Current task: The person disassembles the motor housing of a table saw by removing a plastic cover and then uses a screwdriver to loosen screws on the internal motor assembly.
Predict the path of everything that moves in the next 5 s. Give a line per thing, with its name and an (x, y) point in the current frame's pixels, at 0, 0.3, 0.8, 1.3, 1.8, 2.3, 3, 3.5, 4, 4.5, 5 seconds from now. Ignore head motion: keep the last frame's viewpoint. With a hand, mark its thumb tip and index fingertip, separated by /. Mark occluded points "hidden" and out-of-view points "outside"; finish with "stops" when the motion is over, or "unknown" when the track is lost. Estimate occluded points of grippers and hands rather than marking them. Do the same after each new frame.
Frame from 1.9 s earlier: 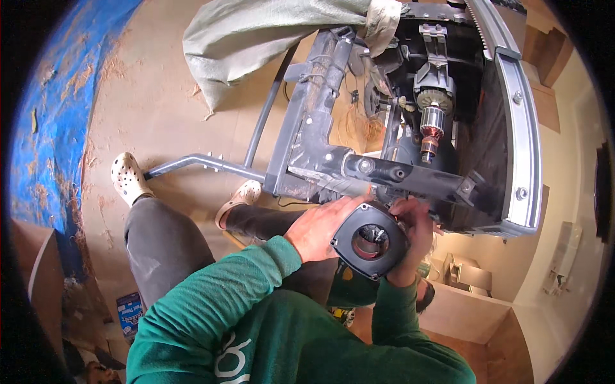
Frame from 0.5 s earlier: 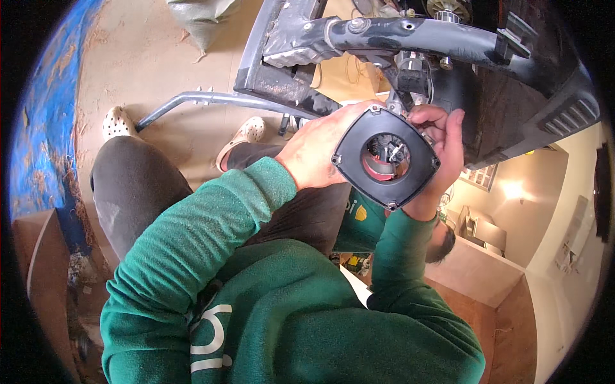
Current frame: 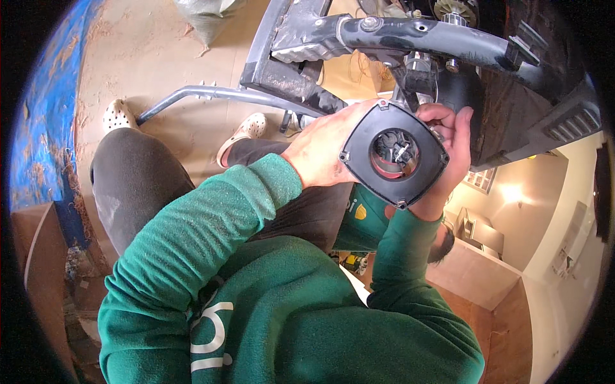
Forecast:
dark grey motor housing: (394, 152) (392, 151) (393, 153) (388, 148) (394, 155) (394, 151) (394, 151) (391, 150) (392, 148) (402, 151) (410, 153)
black plastic cover with round hole: (394, 155) (390, 153) (390, 154) (386, 151) (391, 159) (393, 153) (393, 153) (388, 153) (389, 150) (402, 154) (412, 160)
left hand: (371, 177)/(383, 105) (372, 176)/(383, 103) (370, 176)/(383, 105) (363, 170)/(375, 99) (368, 172)/(388, 106) (374, 174)/(382, 123) (373, 178)/(375, 132) (372, 175)/(374, 134) (373, 178)/(375, 134) (381, 184)/(385, 111) (379, 181)/(394, 105)
right hand: (470, 114)/(427, 115) (469, 113)/(431, 109) (410, 358)/(416, 344) (337, 371)/(338, 350) (315, 222)/(324, 221) (303, 200)/(316, 202) (302, 201)/(315, 204) (302, 202)/(314, 203) (303, 199)/(315, 203) (304, 201)/(310, 196) (304, 200)/(315, 201)

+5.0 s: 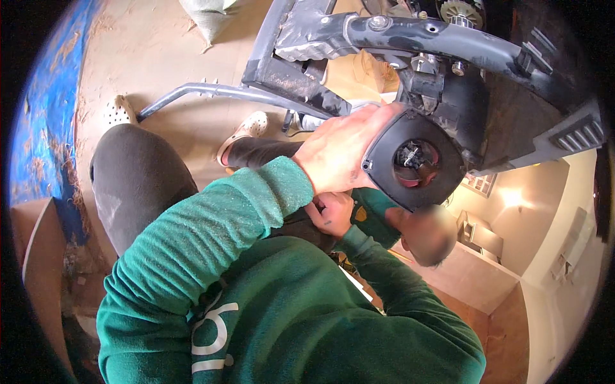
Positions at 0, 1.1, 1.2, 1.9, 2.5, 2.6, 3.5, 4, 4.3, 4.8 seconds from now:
dark grey motor housing: (413, 156) (403, 164) (403, 164) (408, 150) (409, 148) (410, 149) (394, 147) (386, 147) (385, 139) (357, 131)
black plastic cover with round hole: (415, 163) (404, 174) (405, 174) (407, 151) (408, 149) (410, 150) (392, 146) (384, 145) (351, 118) hidden
left hand: (381, 183)/(398, 107) (384, 176)/(404, 117) (383, 176)/(403, 117) (386, 180)/(390, 129) (387, 184)/(395, 113) (388, 182)/(394, 120) (377, 185)/(380, 132) (371, 184)/(375, 133) (368, 184)/(366, 155) (347, 165)/(346, 129)
right hand: (304, 201)/(315, 201) (304, 201)/(315, 203) (304, 201)/(315, 203) (303, 202)/(315, 204) (304, 202)/(314, 202) (304, 202)/(315, 202) (303, 202)/(317, 204) (300, 204)/(313, 205) (303, 202)/(314, 201) (363, 193)/(382, 138)

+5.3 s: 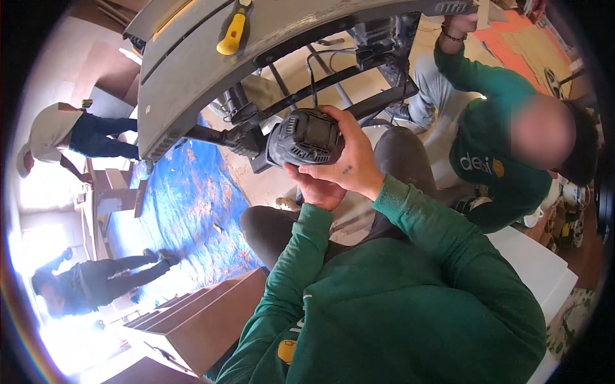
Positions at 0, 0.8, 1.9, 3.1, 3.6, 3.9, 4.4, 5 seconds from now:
dark grey motor housing: (305, 139) (299, 139) (309, 133) (357, 89) (350, 86) (357, 88) (352, 101) (372, 98)
black plastic cover with round hole: hidden hidden hidden (355, 91) (347, 87) (356, 89) (351, 103) (373, 101)
left hand: (280, 165)/(316, 131) (283, 163)/(330, 141) (302, 170)/(309, 153) (351, 190)/(317, 148) (342, 186)/(313, 151) (310, 159)/(318, 152) (323, 144)/(328, 154) (346, 151)/(334, 153)
right hand: (306, 169)/(323, 110) (289, 163)/(301, 111) (300, 161)/(308, 104) (402, 69)/(342, 66) (394, 66)/(339, 64) (395, 65)/(347, 61) (398, 68)/(350, 66) (394, 79)/(365, 82)

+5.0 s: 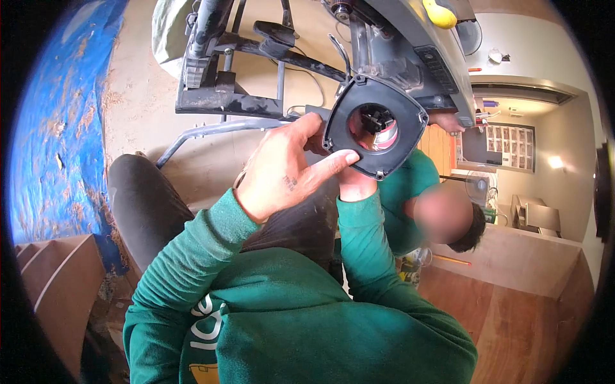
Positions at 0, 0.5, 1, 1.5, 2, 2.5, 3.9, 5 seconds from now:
dark grey motor housing: (375, 125) (387, 127) (387, 126) (394, 116) (395, 115) (388, 117) (355, 99) (332, 101)
black plastic cover with round hole: (374, 128) (388, 132) (388, 131) (395, 118) (396, 118) (389, 119) (308, 97) (272, 106)
left hand: (346, 158)/(318, 149) (366, 157)/(332, 152) (367, 156)/(335, 150) (379, 147)/(333, 144) (382, 137)/(333, 142) (366, 112)/(327, 115) (313, 80)/(283, 61) (264, 97)/(258, 78)
right hand: (384, 119)/(353, 100) (376, 123)/(355, 104) (346, 125)/(333, 109) (373, 123)/(351, 102) (388, 124)/(364, 97) (391, 121)/(368, 93) (415, 112)/(373, 83) (391, 114)/(360, 88)

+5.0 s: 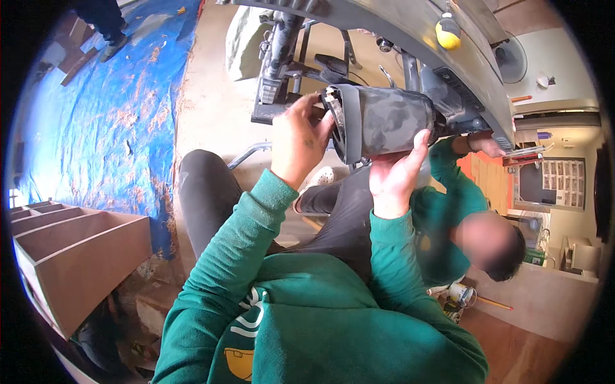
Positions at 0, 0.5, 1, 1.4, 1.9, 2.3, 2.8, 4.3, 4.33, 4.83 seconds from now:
dark grey motor housing: (381, 122) (378, 121) (370, 123) (377, 124) (402, 135) (406, 133) (404, 134) (402, 138) (403, 139) (404, 145)
black plastic cover with round hole: (332, 123) (320, 121) (314, 119) (319, 122) (364, 144) (377, 138) (373, 142) (311, 150) (308, 150) (290, 159)
left hand: (326, 115)/(321, 99) (317, 112)/(316, 101) (318, 112)/(314, 105) (322, 108)/(317, 105) (358, 139)/(341, 122) (339, 160)/(331, 138) (366, 169)/(373, 156) (307, 174)/(311, 165) (303, 173)/(308, 164) (290, 181)/(293, 173)
right hand: (429, 132)/(406, 111) (412, 141)/(397, 117) (402, 144)/(397, 116) (409, 147)/(395, 121) (442, 152)/(413, 120) (446, 147)/(417, 114) stops

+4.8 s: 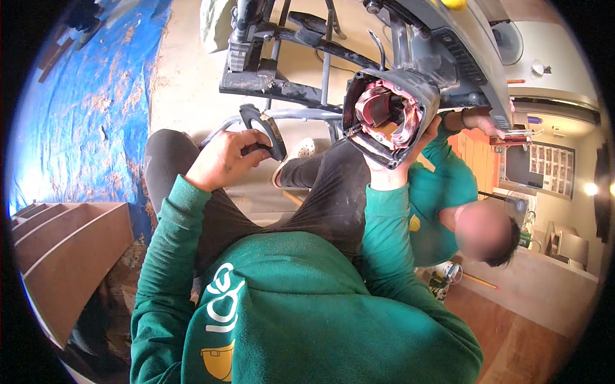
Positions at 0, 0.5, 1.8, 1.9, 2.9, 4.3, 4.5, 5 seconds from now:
black plastic cover with round hole: (262, 132) (254, 137) (197, 93) (198, 92) (204, 95) (188, 93) (177, 91) (104, 90)
left hand: (263, 157)/(266, 147) (272, 176)/(273, 158) (218, 98)/(209, 104) (215, 95)/(211, 103) (200, 99)/(211, 110) (186, 100)/(200, 106) (177, 101)/(192, 104) (99, 115)/(110, 98)
right hand: (440, 117)/(406, 83) (439, 121)/(408, 83) (435, 115)/(404, 82) (436, 115)/(404, 82) (435, 116)/(404, 83) (425, 116)/(397, 87) stops

